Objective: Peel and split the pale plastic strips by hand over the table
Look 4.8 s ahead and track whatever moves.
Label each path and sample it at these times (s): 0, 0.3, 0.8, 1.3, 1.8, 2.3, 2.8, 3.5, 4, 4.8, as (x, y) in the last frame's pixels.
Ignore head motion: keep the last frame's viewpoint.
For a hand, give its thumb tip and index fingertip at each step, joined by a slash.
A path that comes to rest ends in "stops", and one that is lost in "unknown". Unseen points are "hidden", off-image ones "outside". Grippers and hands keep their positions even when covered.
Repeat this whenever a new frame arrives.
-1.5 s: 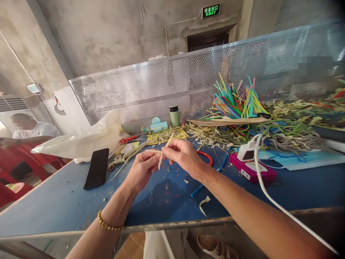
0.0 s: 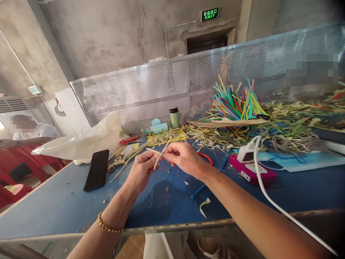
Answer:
pale plastic strip: (161, 154) (165, 158) (167, 164) (165, 160) (164, 156) (163, 156) (166, 162) (164, 160) (162, 154) (160, 154)
left hand: (161, 154)/(161, 161) (164, 157)/(165, 166) (168, 162)/(167, 171) (164, 158)/(163, 166) (165, 158)/(168, 161) (164, 157)/(165, 161) (169, 163)/(167, 170) (166, 163)/(164, 171) (163, 156)/(162, 162) (160, 155)/(158, 164)
right hand: (163, 156)/(164, 159) (176, 139)/(174, 139) (162, 157)/(158, 158) (163, 153)/(161, 156) (166, 150)/(166, 154) (166, 154)/(165, 156) (169, 160)/(169, 163) (171, 160)/(170, 162) (167, 152)/(167, 153) (164, 157)/(165, 166)

